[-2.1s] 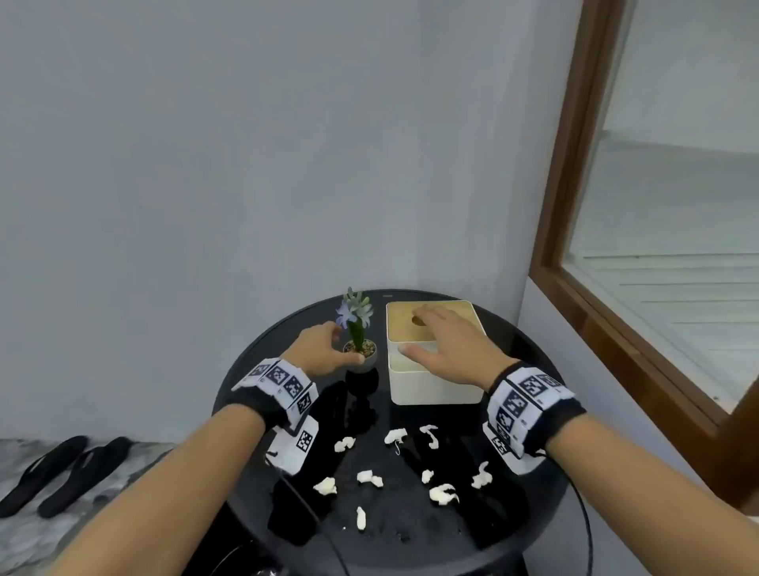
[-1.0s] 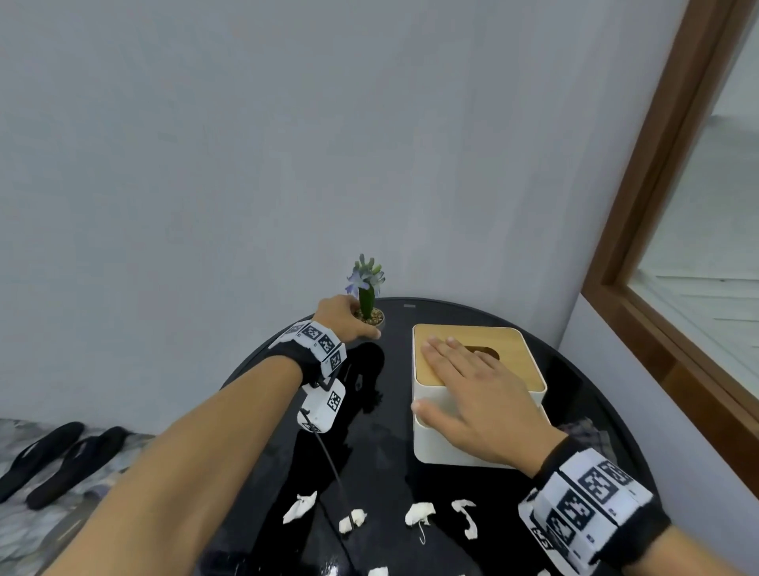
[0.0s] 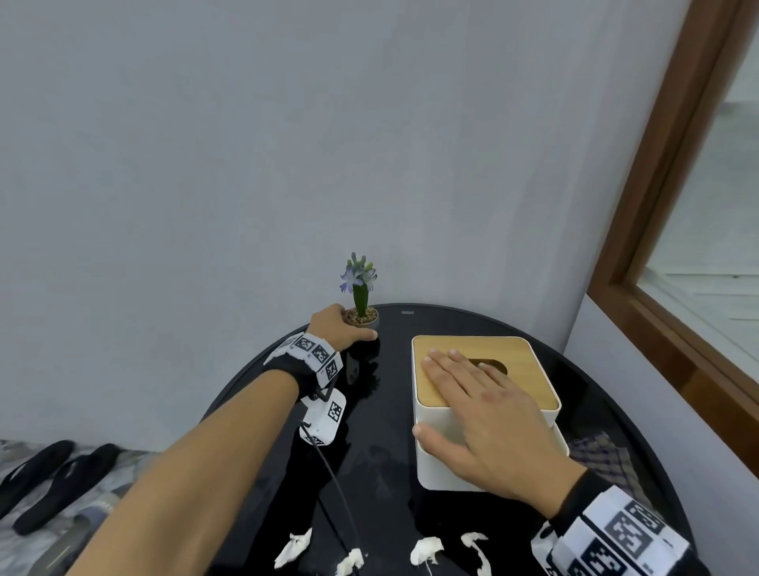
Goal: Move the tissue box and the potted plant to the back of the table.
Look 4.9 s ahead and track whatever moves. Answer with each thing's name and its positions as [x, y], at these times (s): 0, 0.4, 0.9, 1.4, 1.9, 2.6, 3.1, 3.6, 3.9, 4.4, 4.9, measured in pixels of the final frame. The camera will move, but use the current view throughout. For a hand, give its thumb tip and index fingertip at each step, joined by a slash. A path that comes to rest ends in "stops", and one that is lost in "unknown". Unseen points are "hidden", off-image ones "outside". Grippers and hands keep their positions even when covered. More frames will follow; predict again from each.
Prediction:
white tissue box with wooden lid: [484, 407] [484, 407] [478, 415] [480, 413] [458, 358] [443, 327] [440, 319] [442, 317] [443, 318] [443, 326] [443, 326]
left hand: [376, 333]/[349, 320] [379, 361]/[356, 342] [460, 446]/[429, 377] [458, 474]/[436, 385] [438, 399]/[421, 336] [423, 352]/[408, 308] [421, 341]/[409, 302] [423, 337]/[409, 303] [419, 345]/[401, 310] [425, 396]/[393, 350] outside/[365, 550]
right hand: [417, 425]/[425, 366] [425, 426]/[429, 363] [509, 452]/[528, 381] [511, 481]/[531, 391] [484, 403]/[503, 341] [462, 354]/[480, 310] [458, 346]/[475, 303] [457, 343]/[473, 302] [468, 351]/[483, 318] [480, 428]/[497, 357] [578, 558]/[584, 495]

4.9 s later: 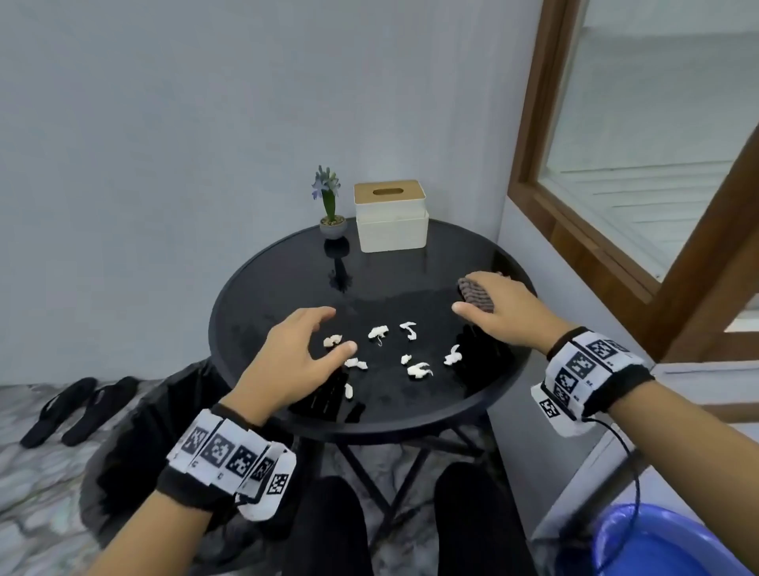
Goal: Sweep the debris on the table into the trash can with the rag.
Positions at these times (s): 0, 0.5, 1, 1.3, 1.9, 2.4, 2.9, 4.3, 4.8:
gray checkered rag: [477, 293] [482, 295] [460, 324] [429, 335] [465, 291] [399, 312] [442, 299] [358, 305] [366, 301]
white paper scrap: [409, 329] [409, 329] [409, 329] [402, 335] [405, 335] [396, 336] [396, 339] hidden hidden
white paper scrap: [453, 355] [453, 355] [453, 355] [431, 365] [436, 361] [436, 361] [436, 361] hidden hidden
left hand: [353, 344]/[335, 308] [345, 410]/[323, 360] [338, 417]/[304, 368] stops
right hand: [455, 304]/[467, 284] [477, 310]/[492, 287] [470, 342]/[469, 319] [444, 351]/[437, 335] [464, 307]/[467, 299] [403, 325]/[396, 315] [461, 300]/[453, 298] [381, 295]/[376, 302] [373, 310]/[374, 309]

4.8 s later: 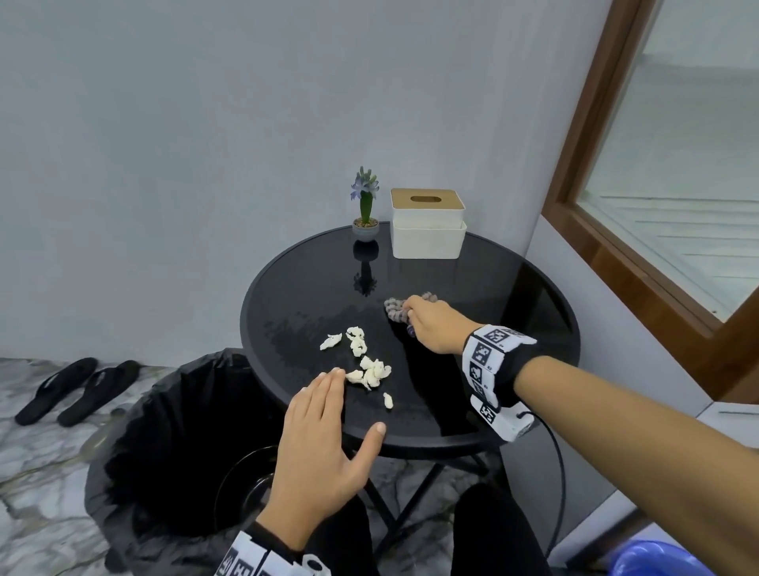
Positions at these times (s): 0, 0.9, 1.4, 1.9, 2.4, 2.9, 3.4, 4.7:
gray checkered rag: [407, 309] [387, 347] [336, 335] [397, 344] [411, 372] [351, 351] [340, 318] [313, 326]
left hand: [380, 429]/[344, 376] [371, 424]/[333, 365] [329, 414]/[302, 359] [324, 405]/[295, 352] [316, 400]/[291, 351] [305, 401]/[288, 352] [304, 401]/[284, 350] [301, 400]/[260, 345]
right hand: [414, 318]/[412, 318] [389, 355]/[385, 357] [354, 335]/[342, 344] [411, 354]/[409, 357] [390, 404]/[406, 368] [320, 388]/[343, 342] [361, 317]/[351, 328] [335, 314]/[327, 325]

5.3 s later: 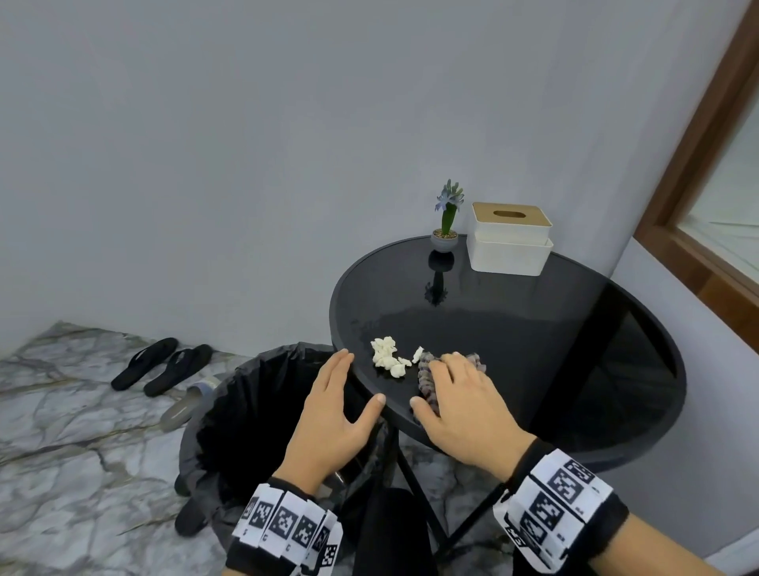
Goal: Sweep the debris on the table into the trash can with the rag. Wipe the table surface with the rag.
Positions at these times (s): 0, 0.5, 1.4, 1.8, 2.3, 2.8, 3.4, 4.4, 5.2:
gray checkered rag: [442, 373] [442, 356] [338, 323] [316, 296] [383, 339] [336, 331] [389, 376] [446, 386] [492, 373]
left hand: [382, 396]/[354, 348] [359, 394]/[334, 349] [298, 403]/[278, 371] [287, 410]/[268, 381] [301, 412]/[282, 380] [312, 408]/[292, 376] [338, 376]/[319, 341] [364, 372]/[352, 341] [396, 377]/[381, 344]
right hand: [420, 398]/[434, 377] [426, 361]/[432, 356] [328, 330]/[328, 327] [327, 292]/[322, 295] [376, 348]/[376, 345] [325, 349]/[325, 332] [374, 406]/[375, 369] [426, 422]/[431, 385] [481, 394]/[476, 362]

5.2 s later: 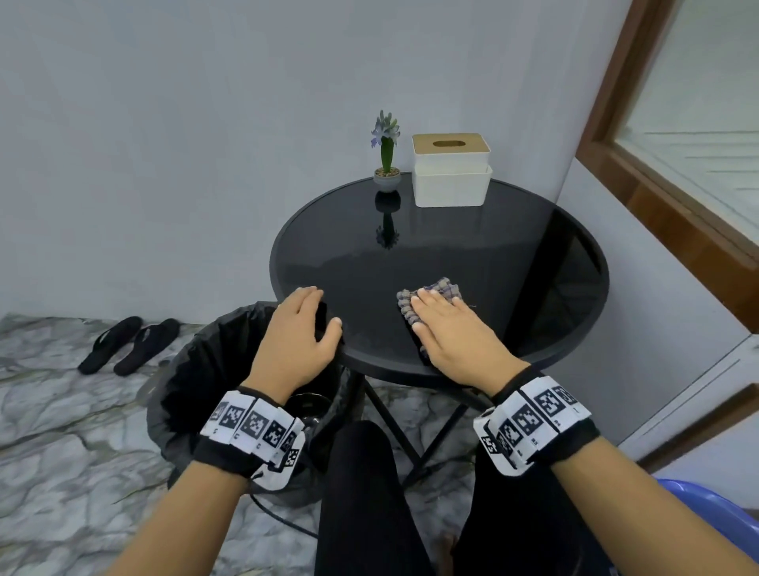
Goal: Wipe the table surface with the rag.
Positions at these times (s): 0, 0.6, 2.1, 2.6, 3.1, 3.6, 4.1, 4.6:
gray checkered rag: [427, 302] [499, 290] [393, 280] [414, 272] [468, 288] [429, 315] [527, 279] [561, 247]
left hand: [335, 318]/[319, 288] [355, 326]/[341, 298] [353, 328]/[334, 300] [355, 328]/[335, 299] [355, 326]/[334, 296] [356, 327]/[335, 297] [380, 310]/[361, 289] [421, 302]/[398, 278]
right hand: [417, 323]/[414, 294] [496, 300]/[486, 286] [367, 309]/[373, 279] [387, 290]/[399, 264] [438, 304]/[451, 282] [417, 348]/[408, 313] [512, 305]/[504, 277] [540, 268]/[541, 245]

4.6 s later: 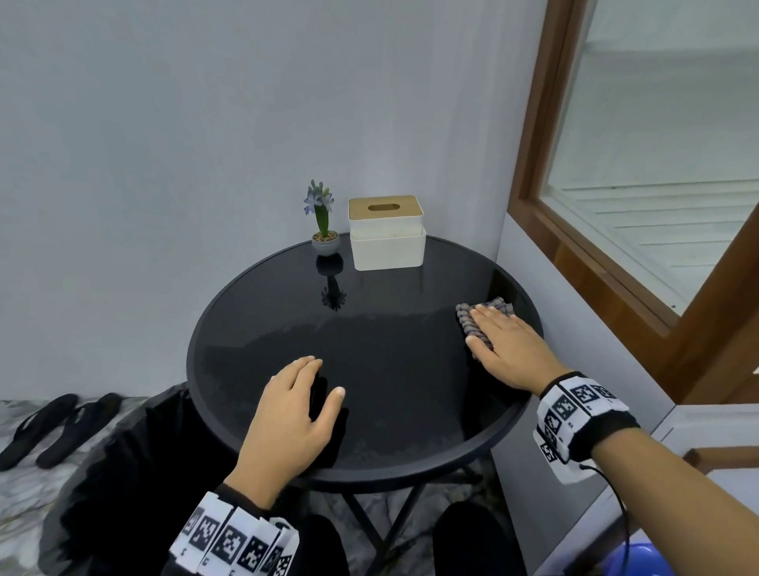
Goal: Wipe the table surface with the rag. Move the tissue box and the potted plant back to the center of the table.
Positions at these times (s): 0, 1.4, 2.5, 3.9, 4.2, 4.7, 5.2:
white tissue box with wooden lid: [387, 232] [387, 232] [388, 238] [402, 285] stops
left hand: [340, 390]/[320, 360] [360, 277]/[335, 248] [370, 257]/[360, 251] [378, 311]/[365, 288] stops
right hand: [471, 336]/[472, 308] [421, 271]/[446, 240] [415, 254]/[429, 259] [433, 314]/[448, 303] [423, 311]/[443, 284] [433, 307]/[444, 279] [436, 306]/[444, 278]

